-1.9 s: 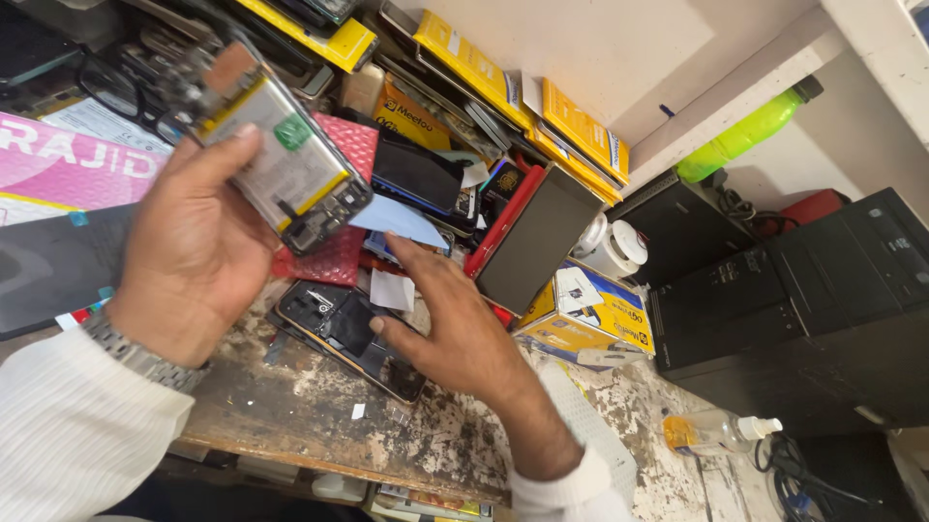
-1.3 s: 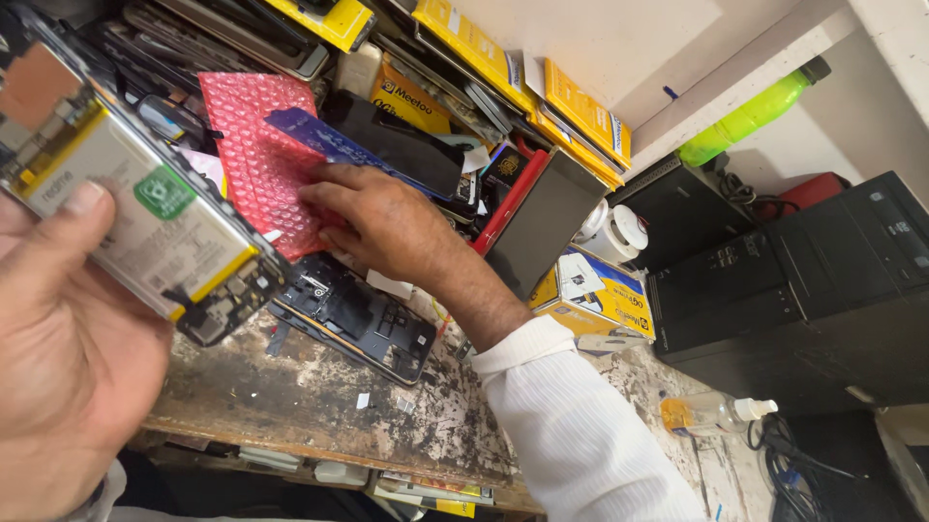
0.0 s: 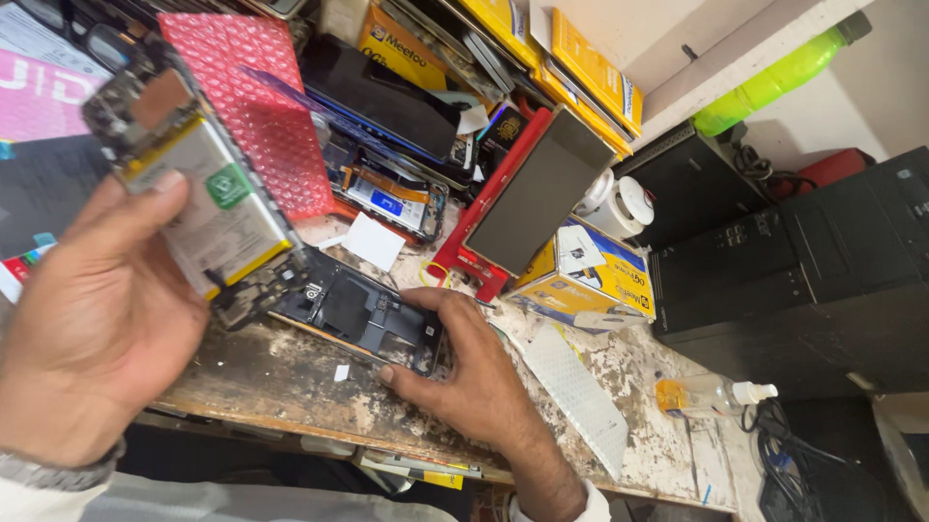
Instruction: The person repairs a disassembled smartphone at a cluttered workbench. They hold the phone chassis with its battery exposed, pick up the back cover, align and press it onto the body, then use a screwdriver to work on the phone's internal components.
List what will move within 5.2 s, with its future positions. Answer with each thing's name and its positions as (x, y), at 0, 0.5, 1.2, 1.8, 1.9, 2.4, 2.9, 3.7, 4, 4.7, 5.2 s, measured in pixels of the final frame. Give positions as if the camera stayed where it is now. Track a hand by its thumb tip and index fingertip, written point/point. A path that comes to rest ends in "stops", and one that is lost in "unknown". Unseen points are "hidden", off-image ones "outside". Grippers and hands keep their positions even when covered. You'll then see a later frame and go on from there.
phone chassis with exposed battery: (196, 186) (109, 222) (155, 245) (272, 343) (271, 350) (231, 319) (282, 300) (233, 276) (228, 269) (227, 263) (245, 273)
gold-edged phone back frame: (360, 312) (372, 291) (366, 297) (382, 294) (388, 293) (418, 284) (438, 285) (432, 261) (439, 250) (469, 257) (458, 261)
left hand: (168, 184)/(189, 133) (85, 218)/(113, 161) (134, 243)/(161, 204) (249, 329)/(267, 296) (254, 334)/(274, 303) (216, 314)/(228, 271) (266, 315)/(272, 263) (170, 276)/(199, 246) (172, 269)/(209, 247) (177, 261)/(213, 236) (193, 271)/(231, 237)
right hand: (390, 377)/(411, 299) (415, 352)/(418, 304) (409, 356)/(418, 308) (403, 349)/(420, 300) (409, 351)/(423, 303) (436, 348)/(466, 293) (440, 363)/(524, 293) (466, 341)/(495, 262) (505, 312)/(478, 266) (533, 302)/(471, 274) (523, 310)/(461, 278)

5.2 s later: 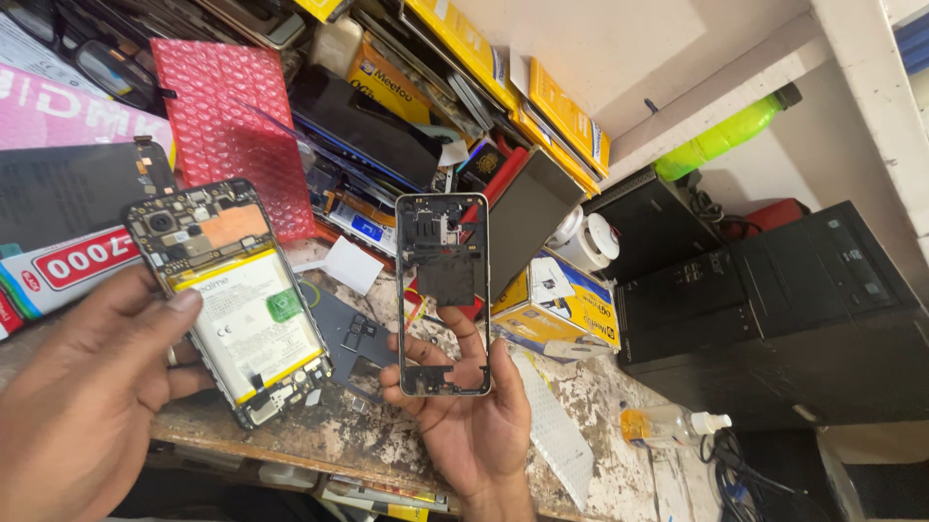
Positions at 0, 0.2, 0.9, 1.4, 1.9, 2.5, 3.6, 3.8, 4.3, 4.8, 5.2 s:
phone chassis with exposed battery: (229, 303) (234, 304) (256, 324) (250, 329) (245, 329) (259, 325) (238, 316) (213, 295) (217, 289) (200, 281) (198, 279)
gold-edged phone back frame: (443, 294) (441, 297) (346, 302) (304, 322) (289, 325) (254, 324) (234, 314) (211, 292) (215, 286) (198, 278) (197, 276)
left hand: (178, 301)/(216, 267) (188, 306)/(219, 266) (167, 306)/(230, 283) (151, 303)/(229, 288) (154, 317)/(224, 289) (178, 346)/(220, 296) (187, 341)/(213, 292) (161, 318)/(188, 271) (162, 316)/(195, 283) (145, 308)/(179, 280) (143, 312)/(176, 277)
right hand: (503, 342)/(444, 310) (502, 341)/(443, 311) (352, 387)/(407, 316) (294, 409)/(377, 334) (278, 406)/(365, 332) (247, 413)/(329, 341) (238, 436)/(345, 341) (316, 411)/(368, 350) (273, 414)/(246, 419) (274, 420)/(251, 420) (290, 406)/(266, 424)

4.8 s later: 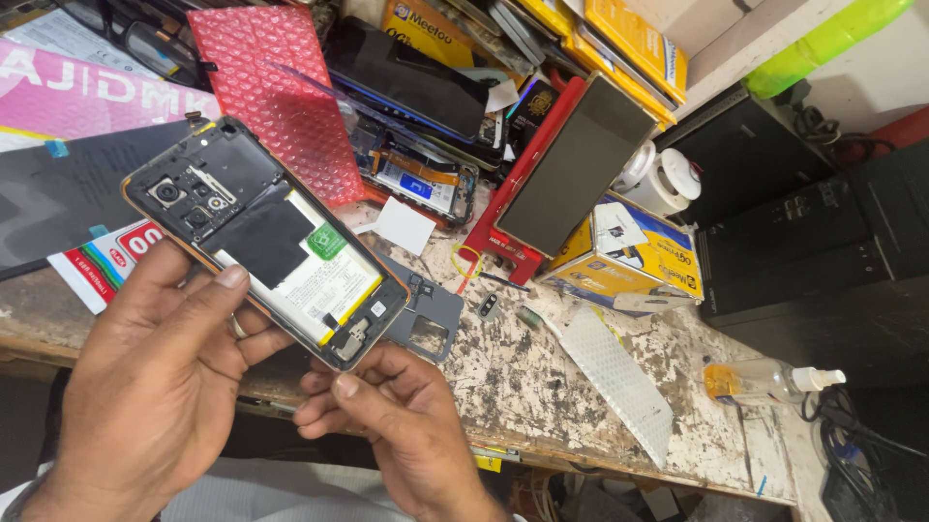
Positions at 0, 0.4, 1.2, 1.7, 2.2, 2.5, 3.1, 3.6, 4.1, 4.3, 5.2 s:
phone chassis with exposed battery: (267, 246) (265, 245) (264, 251) (263, 252) (277, 241) (297, 247) (299, 253) (274, 256) (290, 261) (293, 261) (321, 268)
gold-edged phone back frame: (266, 244) (264, 242) (264, 249) (263, 250) (277, 238) (297, 244) (296, 245) (428, 218) (547, 191) (537, 191) (330, 259)
left hand: (221, 275)/(247, 247) (219, 279)/(244, 243) (226, 294)/(250, 238) (226, 289)/(253, 230) (247, 279)/(265, 237) (260, 281)/(278, 245) (262, 299)/(265, 233) (213, 288)/(263, 215) (226, 288)/(288, 231) (227, 287)/(290, 229) (277, 296)/(296, 242)
right hand: (351, 377)/(332, 376) (365, 363)/(346, 381) (427, 318)/(401, 321) (427, 316)/(402, 325) (340, 393)/(427, 276) (351, 373)/(432, 274) (362, 367)/(424, 279) (469, 339)/(491, 266) (598, 314)/(517, 264) (589, 315)/(513, 263) (363, 372)/(445, 293)

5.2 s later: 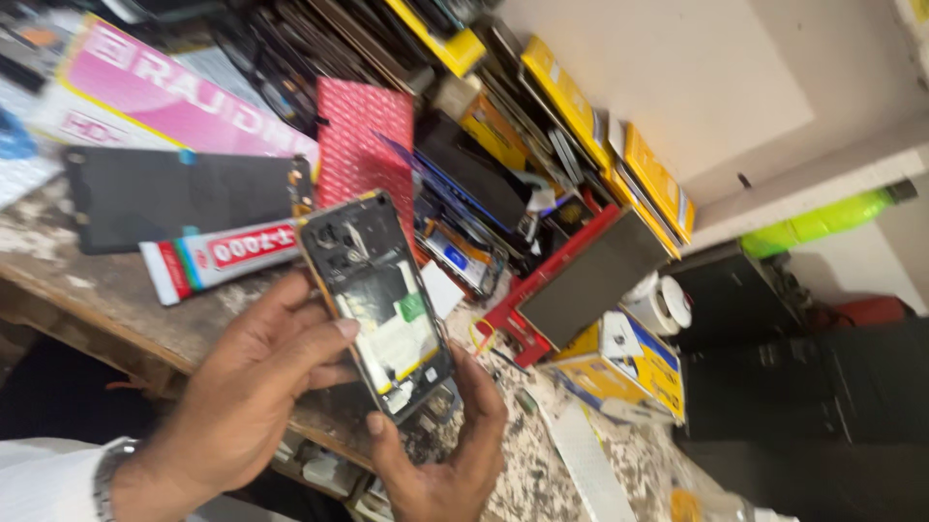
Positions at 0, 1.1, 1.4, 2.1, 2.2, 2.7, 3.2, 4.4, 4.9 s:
phone chassis with exposed battery: (377, 312) (368, 306) (367, 307) (358, 291) (356, 287) (343, 277) (340, 280) (336, 300) (325, 305)
gold-edged phone back frame: (377, 304) (366, 302) (366, 303) (357, 288) (355, 285) (342, 274) (340, 277) (336, 297) (325, 302)
left hand: (337, 327)/(361, 283) (333, 326)/(353, 282) (333, 322)/(355, 281) (323, 307)/(338, 273) (317, 308)/(337, 277) (312, 304)/(330, 280) (306, 313)/(335, 272) (299, 338)/(333, 282) (282, 339)/(322, 286)
right hand: (377, 416)/(470, 360) (363, 418)/(463, 358) (363, 415)/(460, 354) (400, 415)/(471, 358) (409, 411)/(434, 372) (384, 405)/(366, 411) (461, 378)/(436, 377) (447, 381)/(432, 372) (430, 392)/(421, 374)

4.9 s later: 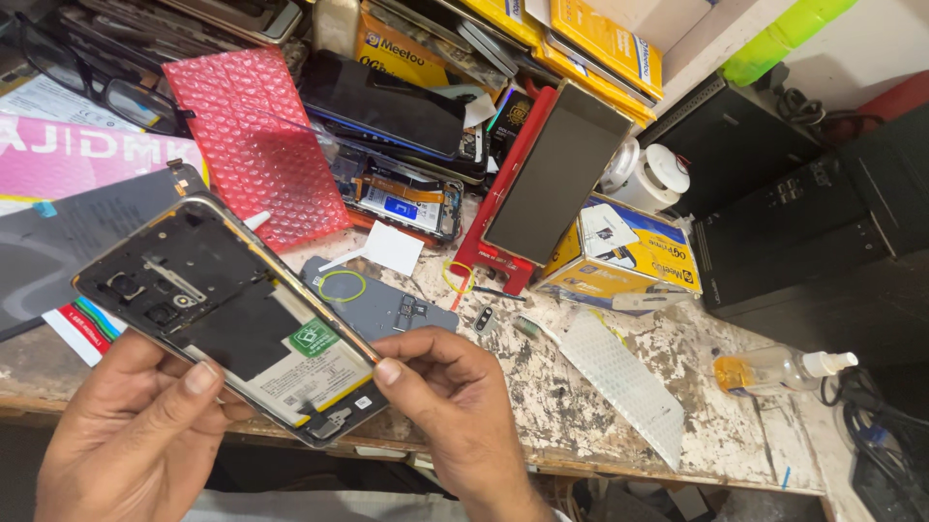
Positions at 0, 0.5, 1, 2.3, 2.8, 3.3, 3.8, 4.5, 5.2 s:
phone chassis with exposed battery: (232, 323) (225, 316) (246, 312) (280, 316) (278, 295) (275, 288) (275, 343) (313, 398) (334, 420)
gold-edged phone back frame: (231, 320) (224, 313) (245, 309) (279, 313) (276, 292) (273, 285) (272, 340) (310, 395) (332, 416)
left hand: (197, 374)/(223, 304) (190, 366)/(210, 296) (205, 361)/(232, 300) (218, 338)/(248, 277) (228, 330)/(248, 294) (236, 325)/(245, 295) (246, 389)/(270, 318) (273, 434)/(302, 375) (288, 436)/(318, 375)
right hand: (386, 370)/(375, 352) (394, 387)/(389, 368) (390, 376)/(387, 347) (386, 392)/(387, 378) (370, 402)/(365, 398) (362, 403)/(355, 401) (401, 374)/(391, 363) (386, 395)/(384, 369) (391, 397)/(392, 367)

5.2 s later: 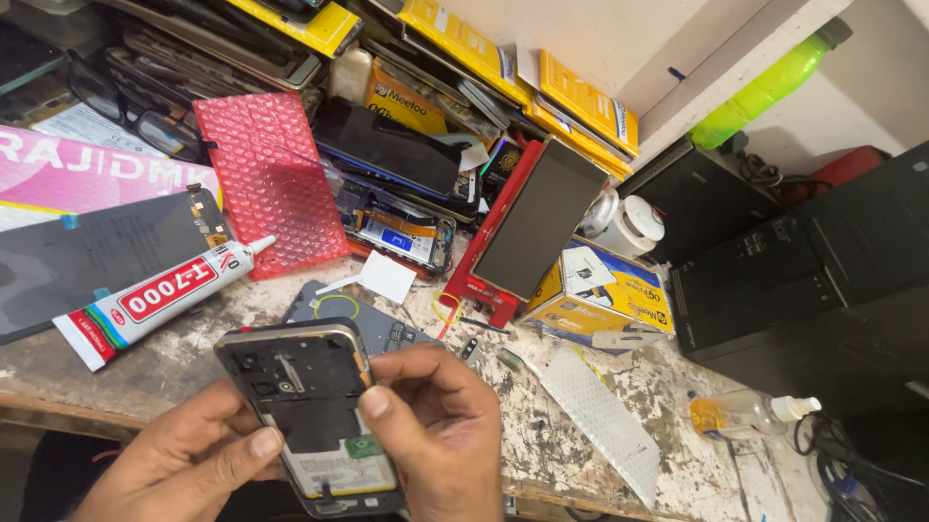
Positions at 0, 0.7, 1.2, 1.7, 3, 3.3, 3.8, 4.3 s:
phone chassis with exposed battery: (316, 421) (272, 499) (338, 499) (358, 491) (357, 500) (365, 501) (379, 479) outside
gold-edged phone back frame: (315, 416) (270, 493) (338, 494) (357, 486) (356, 496) (366, 497) (380, 482) outside
left hand: (270, 437)/(303, 383) outside/(237, 487) outside/(308, 463) outside/(325, 457) outside/(346, 465) outside/(348, 468) outside/(341, 464) outside/(334, 485)
right hand: (373, 396)/(376, 369) (354, 463)/(359, 442) (409, 444)/(404, 428) (432, 430)/(419, 414) (394, 444)/(389, 430) (410, 447)/(404, 434) (426, 463)/(410, 442) (396, 513)/(391, 499)

